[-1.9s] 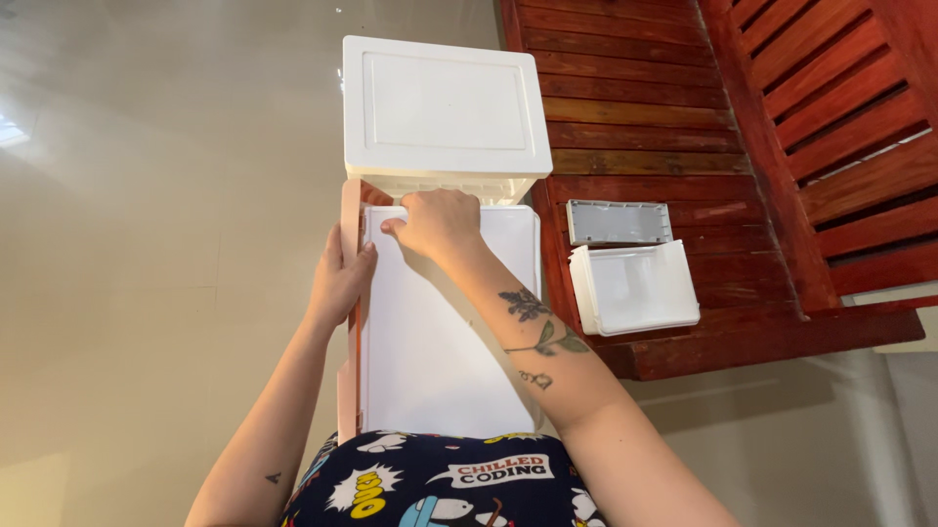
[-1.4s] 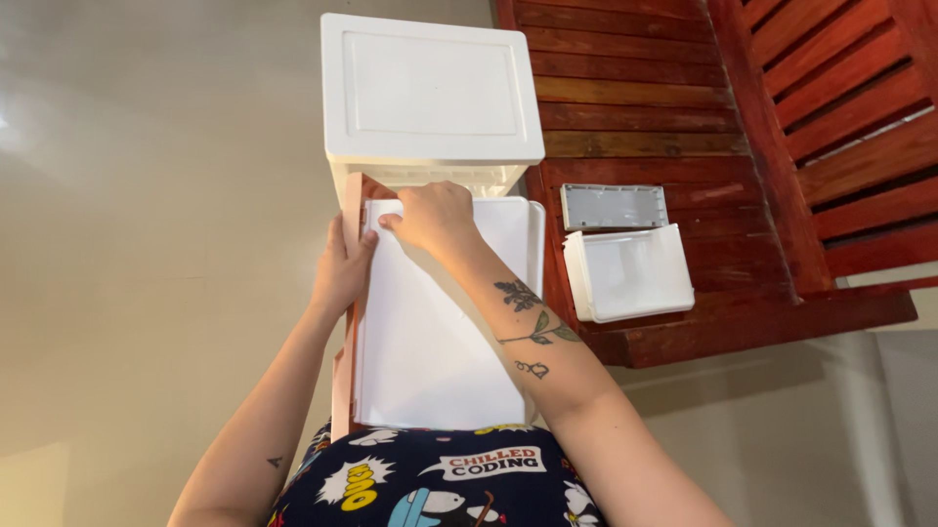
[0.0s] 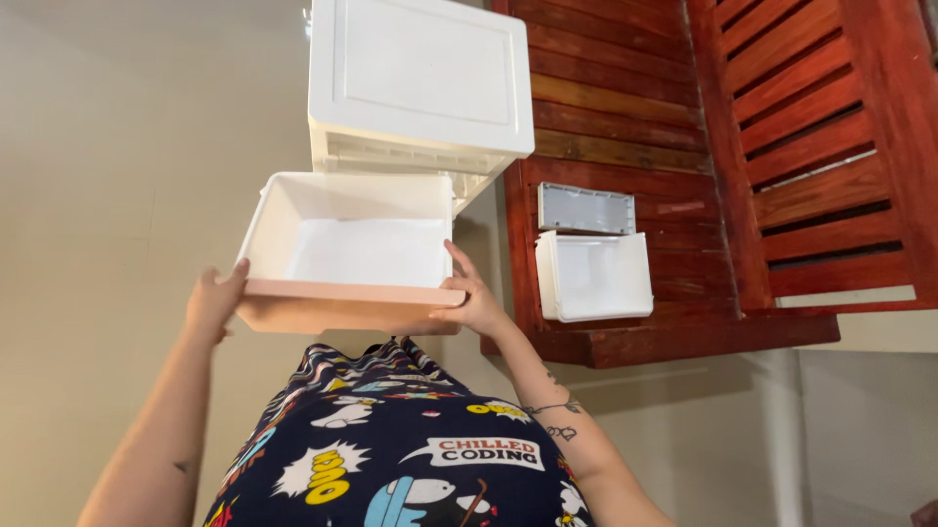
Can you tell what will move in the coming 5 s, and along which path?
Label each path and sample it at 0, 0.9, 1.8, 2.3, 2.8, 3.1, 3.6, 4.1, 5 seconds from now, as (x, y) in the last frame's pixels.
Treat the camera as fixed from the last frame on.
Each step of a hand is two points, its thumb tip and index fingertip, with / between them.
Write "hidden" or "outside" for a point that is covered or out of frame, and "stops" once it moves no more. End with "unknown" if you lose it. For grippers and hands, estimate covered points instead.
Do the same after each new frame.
white drawer with pink front: (356, 249) (384, 275) (386, 290) (391, 292) (397, 291) (399, 287) (393, 288) (384, 293) (328, 261)
left hand: (244, 267)/(212, 274) (321, 287)/(317, 289) (334, 277)/(313, 255) (336, 273)/(319, 248) (348, 249)/(326, 225) (348, 243)/(325, 217) (331, 219)/(321, 218) (296, 267)/(321, 259) (348, 229)/(378, 235)
right hand: (431, 316)/(440, 302) (456, 290)/(460, 268) (461, 264)/(464, 237) (465, 262)/(465, 232) (465, 260)/(468, 234) (465, 248)/(465, 226) (457, 238)/(466, 223) (466, 256)/(449, 262) (447, 225)/(429, 226)

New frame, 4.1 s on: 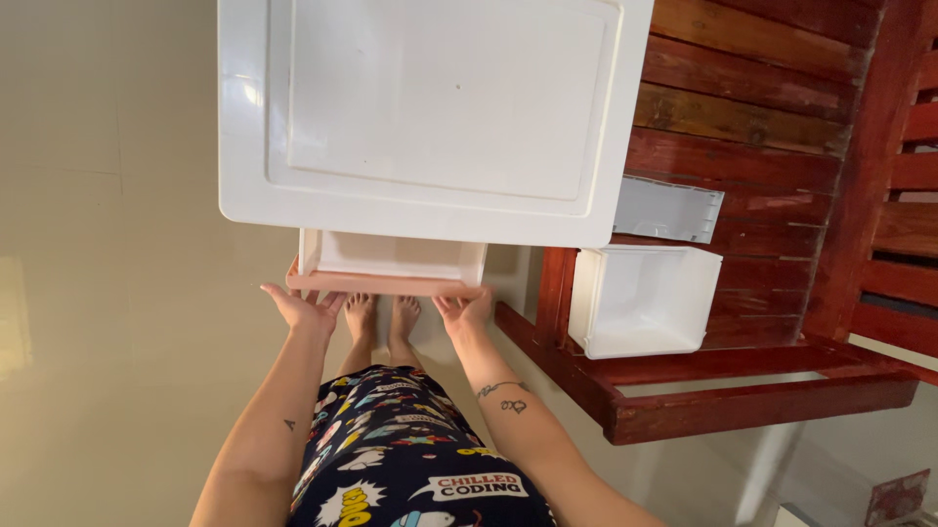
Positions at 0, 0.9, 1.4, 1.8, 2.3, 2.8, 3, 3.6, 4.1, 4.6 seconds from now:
white drawer with pink front: (390, 261) (324, 217) (283, 190) stops
white plastic drawer bin: (648, 300) (648, 300) (648, 300) (648, 300) (627, 284) (635, 289) (651, 275) (558, 157) (379, 186) (349, 157)
left hand: (262, 285)/(300, 260) (332, 240)/(372, 251) (480, 283)/(499, 312) (548, 272)/(549, 294) (565, 288)/(547, 285) (571, 278)/(556, 273) (574, 278)/(566, 276) (518, 350)/(502, 315) (405, 370)/(396, 343) (492, 395)/(499, 386)
right hand: (489, 281)/(466, 275) (469, 245)/(446, 236) (520, 302)/(513, 296) (545, 314)/(557, 300) (546, 316)/(551, 306) (557, 312)/(561, 307) (581, 321)/(588, 308) (572, 418)/(572, 408) (391, 436)/(386, 422) (523, 443)/(558, 444)

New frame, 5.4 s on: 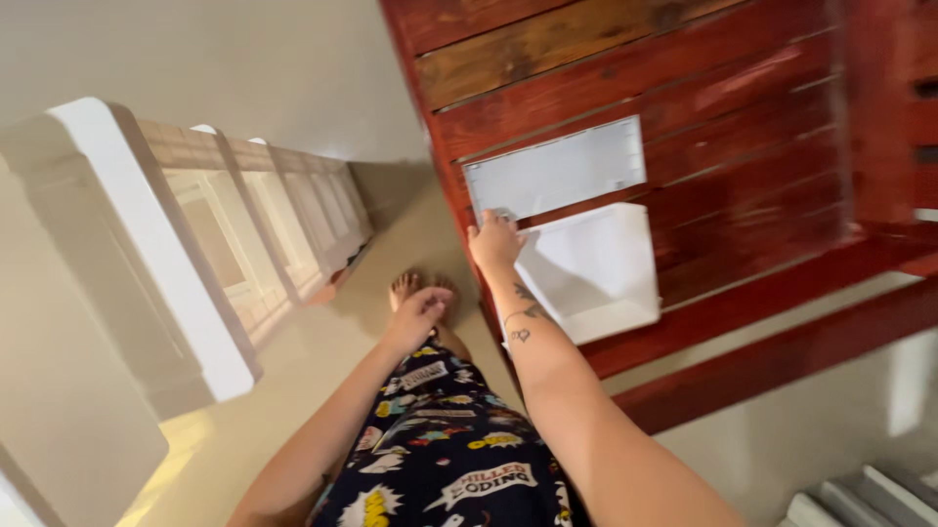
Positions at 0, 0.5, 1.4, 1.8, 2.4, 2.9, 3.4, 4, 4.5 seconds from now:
white plastic drawer bin: (66, 351) (66, 351) (66, 351) (66, 351) (66, 351) (147, 323) (147, 347) (149, 335) (211, 237)
gray drawer front panel: (555, 171) (548, 173) (393, 311) (356, 483) outside outside outside outside outside
left hand: (440, 303)/(447, 292) (447, 290)/(457, 287) (365, 330)/(409, 345) (335, 473)/(377, 480) outside outside outside outside/(33, 410) outside/(73, 379)
right hand: (471, 229)/(484, 215) (470, 224)/(476, 216) (410, 463)/(413, 441) (337, 520)/(346, 462) outside outside outside outside outside

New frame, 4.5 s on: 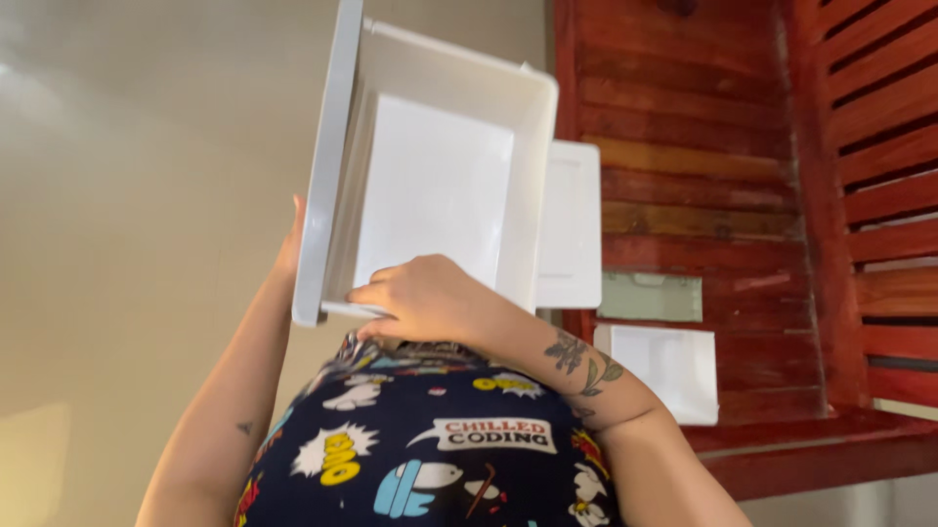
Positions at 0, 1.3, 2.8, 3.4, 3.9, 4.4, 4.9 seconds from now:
white plastic drawer bin: (440, 183) (415, 220) (466, 280) (503, 409) (475, 424) (470, 374) (473, 380)
gray drawer front panel: (330, 161) (325, 187) (368, 279) (381, 395) (347, 446) (327, 418) (344, 415)
left hand: (298, 202)/(341, 209) (333, 225)/(344, 234) (321, 224)/(335, 233) (343, 322)/(394, 321) (282, 358)/(380, 362) (267, 360)/(347, 386) (335, 365)/(368, 380)
right hand: (364, 328)/(355, 296) (432, 77)/(407, 61) (475, 260)/(478, 253) (442, 449)/(426, 353) (388, 452)/(398, 386) (368, 487)/(387, 406) (370, 477)/(391, 390)

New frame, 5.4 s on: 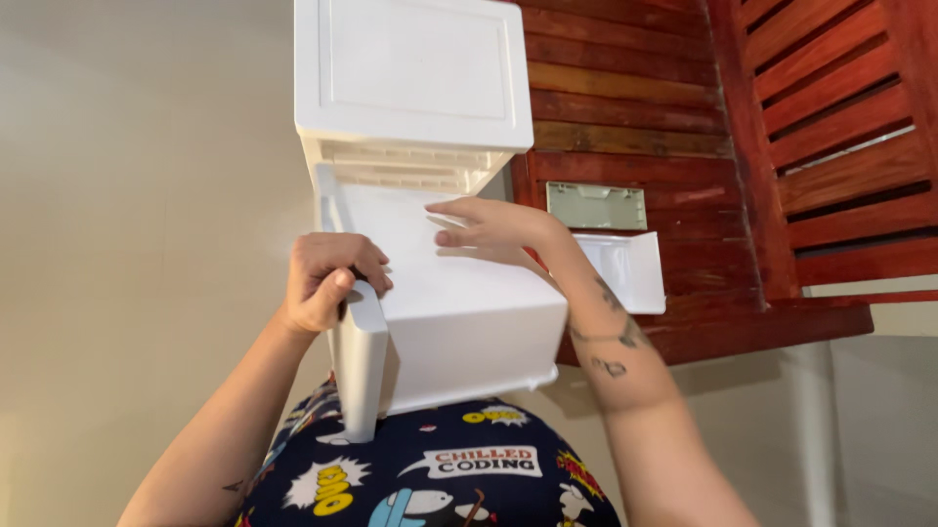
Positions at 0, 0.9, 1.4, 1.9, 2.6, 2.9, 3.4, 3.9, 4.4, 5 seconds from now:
white plastic drawer bin: (447, 293) (441, 297) (446, 308) (436, 284) (430, 250) (436, 240) (432, 255) (430, 256) (439, 237) (438, 221)
gray drawer front panel: (352, 307) (322, 302) (316, 309) (316, 289) (321, 260) (370, 298) (377, 379) (396, 365) (458, 351) (456, 348)
left hand: (346, 273)/(371, 288) (337, 152)/(341, 144) (335, 165)/(347, 159) (311, 129)/(326, 139) (252, 107)/(290, 114) (243, 201)/(273, 196) (245, 384)/(295, 353) (293, 378)/(314, 346) (431, 409)/(426, 369) (420, 206)/(343, 155)
right hand: (438, 238)/(431, 205) (366, 220)/(386, 166) (365, 234)/(361, 185) (417, 177)/(427, 146) (451, 130)/(492, 90) (398, 181)/(466, 63) (377, 311)/(394, 169) (378, 295)/(396, 177) (428, 268)/(419, 119) (451, 196)/(464, 129)

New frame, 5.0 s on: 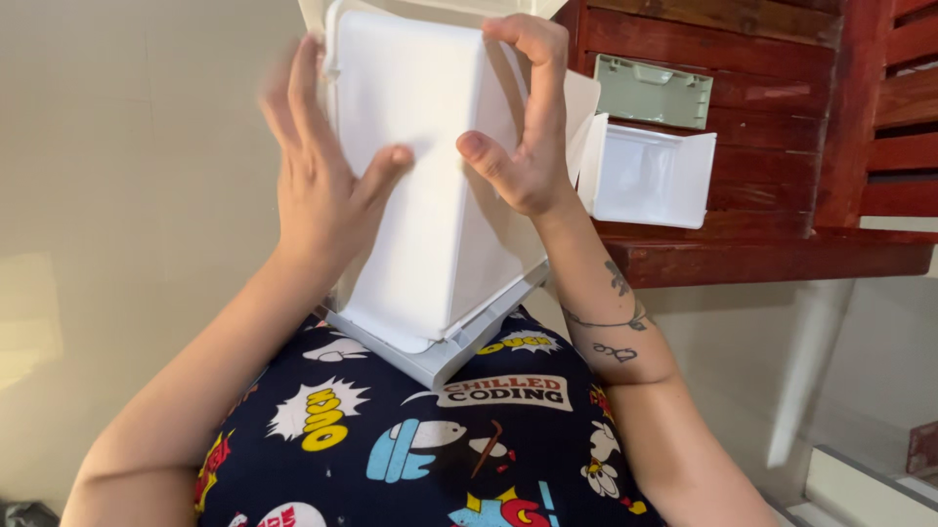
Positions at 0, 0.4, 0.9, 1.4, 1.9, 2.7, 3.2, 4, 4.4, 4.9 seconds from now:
white plastic drawer bin: (440, 176) (391, 164) (375, 164) (384, 166) (396, 173) (427, 195) (362, 186) (397, 144) (408, 134) (412, 136)
gray drawer front panel: (440, 351) (440, 335) (449, 318) (457, 318) (456, 325) (395, 367) (330, 288) (408, 223) (417, 212) (409, 204)
left hand: (416, 151)/(309, 54) (354, 183)/(329, 163) (347, 179)/(313, 160) (373, 182)/(329, 152) (393, 202)/(349, 163) (425, 242)/(373, 158) (465, 223)/(471, 214) (302, 183)/(288, 175) (317, 184)/(287, 124) (330, 163)/(293, 104)
right hand: (462, 143)/(497, 36) (470, 368)/(451, 272) (458, 314)/(469, 290) (469, 319)/(466, 297) (469, 336)/(465, 258) (427, 382)/(476, 278) (438, 282)/(490, 207) (498, 179)/(503, 161) (509, 177)/(513, 144) (509, 165)/(518, 122)

